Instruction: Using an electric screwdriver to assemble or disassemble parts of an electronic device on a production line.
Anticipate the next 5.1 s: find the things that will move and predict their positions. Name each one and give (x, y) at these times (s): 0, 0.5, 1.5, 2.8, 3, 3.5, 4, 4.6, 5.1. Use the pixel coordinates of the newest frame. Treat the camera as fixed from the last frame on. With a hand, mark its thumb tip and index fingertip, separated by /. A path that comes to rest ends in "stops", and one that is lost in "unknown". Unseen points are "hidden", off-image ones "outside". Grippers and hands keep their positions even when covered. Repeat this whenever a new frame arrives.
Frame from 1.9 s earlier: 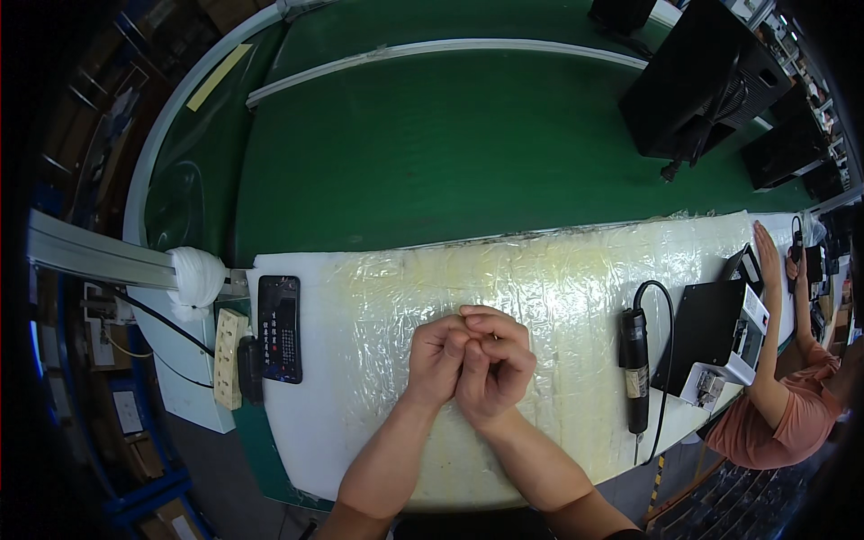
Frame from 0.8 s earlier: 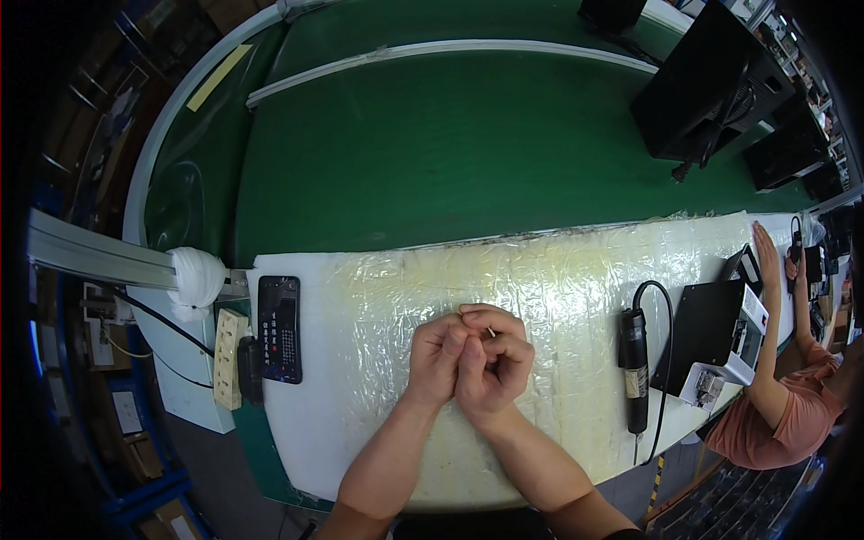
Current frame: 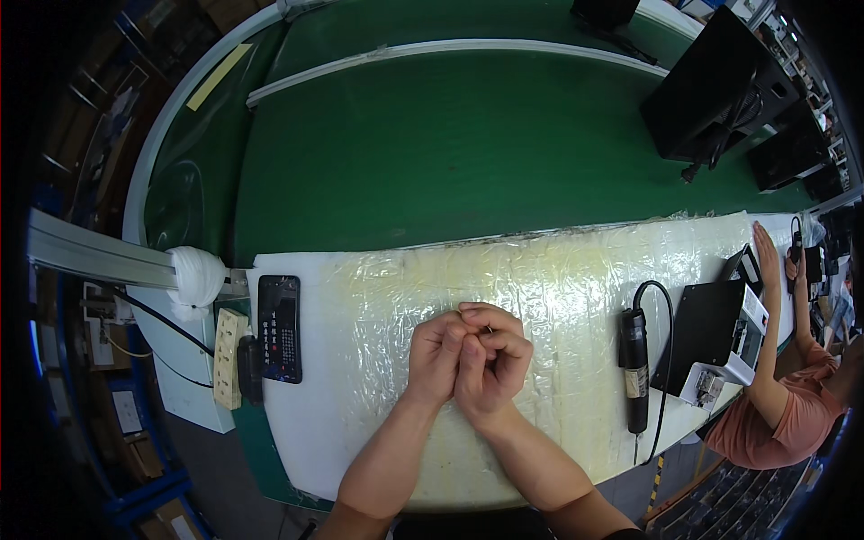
right hand: (462, 336)/(483, 338) (462, 335)/(481, 337) (462, 334)/(480, 335) (482, 344)/(510, 292) (485, 343)/(514, 289) (483, 341)/(511, 287) (466, 342)/(495, 291) (467, 327)/(489, 285) (471, 326)/(486, 280)

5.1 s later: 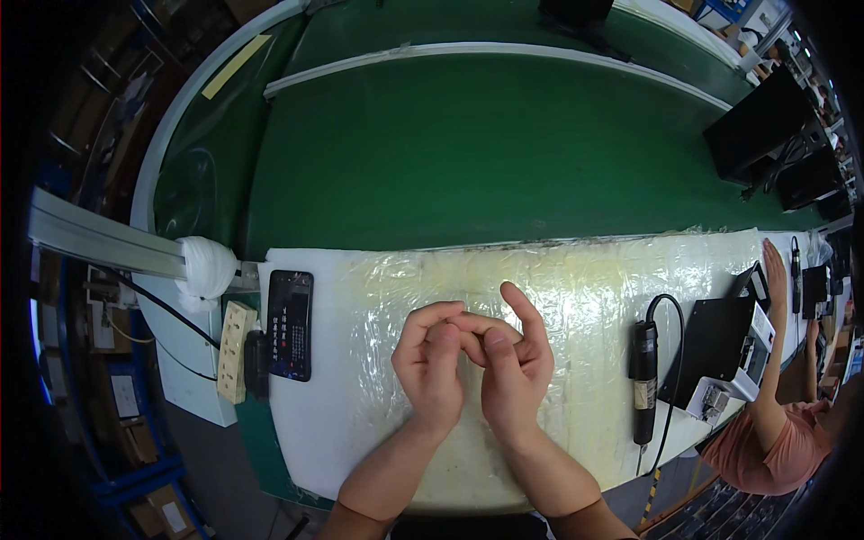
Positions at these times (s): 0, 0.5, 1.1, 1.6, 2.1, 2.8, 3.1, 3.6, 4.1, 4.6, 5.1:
left hand: (449, 325)/(457, 306) (453, 317)/(459, 302) (456, 321)/(464, 302) (460, 318)/(455, 290) (447, 319)/(470, 305) (386, 295)/(448, 254) (389, 294)/(450, 255) (366, 295)/(424, 250) (349, 293)/(403, 245) (358, 294)/(415, 253) (411, 289)/(432, 273)
right hand: (490, 331)/(507, 286) (482, 329)/(495, 292) (502, 325)/(499, 295) (484, 326)/(500, 288) (529, 303)/(495, 298) (514, 301)/(482, 293) (512, 300)/(485, 295) (491, 307)/(480, 294) (493, 312)/(493, 296) (497, 310)/(481, 293) (478, 308)/(466, 295)

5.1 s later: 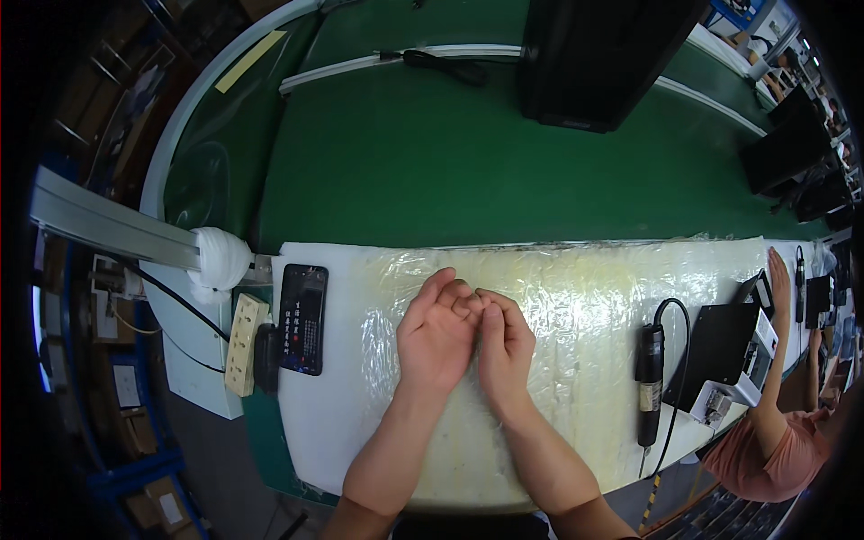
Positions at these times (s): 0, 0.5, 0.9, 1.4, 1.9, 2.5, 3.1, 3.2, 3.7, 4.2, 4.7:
left hand: (426, 286)/(448, 271) (434, 280)/(449, 270) (408, 278)/(416, 266) (341, 276)/(338, 259) (339, 274)/(338, 261) (318, 275)/(318, 263) unknown
right hand: (491, 307)/(479, 294) (488, 303)/(478, 291) (478, 307)/(465, 300) (384, 436)/(408, 425) (395, 426)/(404, 424) (386, 430)/(409, 421) (396, 394)/(411, 388) (389, 434)/(412, 418) (386, 426)/(411, 418) (408, 360)/(416, 369) (444, 331)/(438, 329)

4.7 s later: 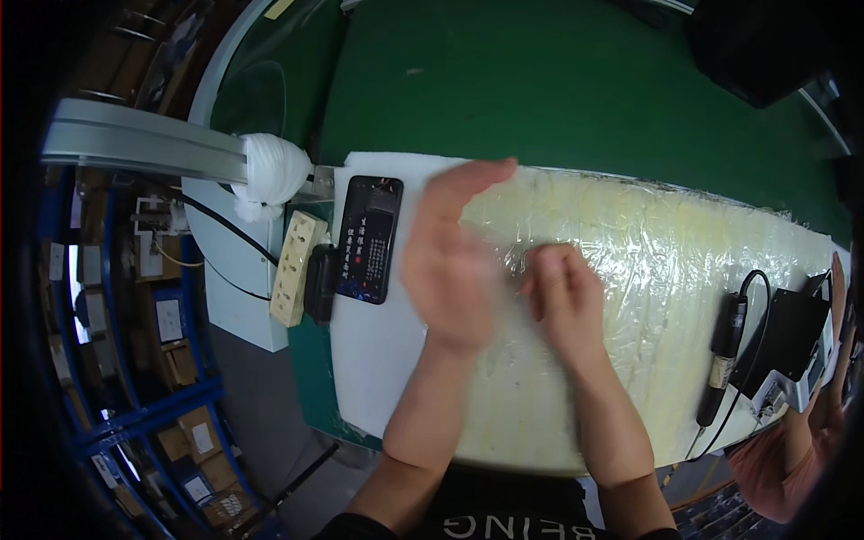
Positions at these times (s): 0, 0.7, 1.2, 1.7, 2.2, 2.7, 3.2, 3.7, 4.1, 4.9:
left hand: (490, 222)/(503, 177) (696, 468)/(707, 438) (180, 518)/(235, 534) unknown
right hand: (535, 262)/(526, 259) (536, 261)/(518, 292) (580, 238)/(512, 246) (586, 233)/(511, 246) (622, 215)/(601, 279) unknown

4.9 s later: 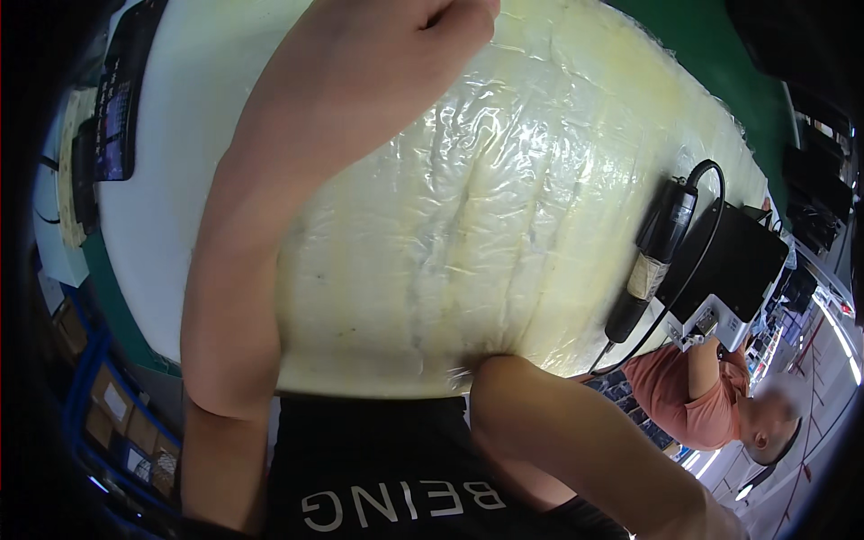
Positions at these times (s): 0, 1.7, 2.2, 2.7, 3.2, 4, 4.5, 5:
left hand: (488, 10)/(405, 56) (478, 10)/(429, 65) (476, 0)/(436, 67) outside outside outside outside unknown

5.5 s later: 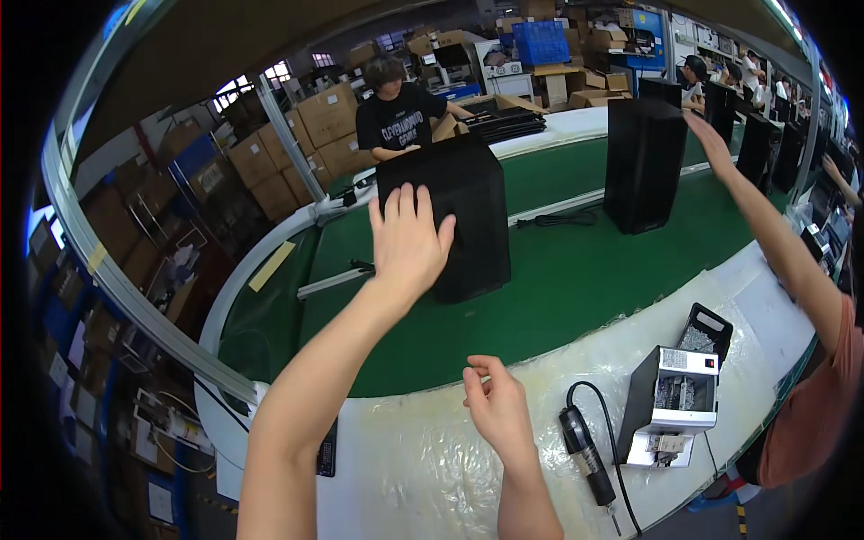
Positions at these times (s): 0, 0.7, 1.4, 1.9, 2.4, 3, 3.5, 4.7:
black vented device with power cord: (459, 227) (450, 317) (403, 519) (433, 506) (424, 524) (419, 520) (432, 532) (432, 532)
black corded electric screwdriver: (587, 455) (587, 455) (587, 455) (581, 447) (590, 470) (759, 465) (702, 477) (395, 462)
left hand: (446, 221)/(424, 190) (408, 260)/(399, 295) (266, 480)/(294, 493) (286, 480)/(300, 508) (436, 490)/(430, 455) (466, 493)/(458, 452) (473, 485)/(462, 450) (482, 485)/(468, 460)
right hand: (471, 371)/(477, 361) (513, 361)/(488, 343) outside (567, 445)/(583, 426) (587, 478)/(606, 446) (766, 446)/(811, 410) (698, 457)/(753, 419) (354, 442)/(402, 341)

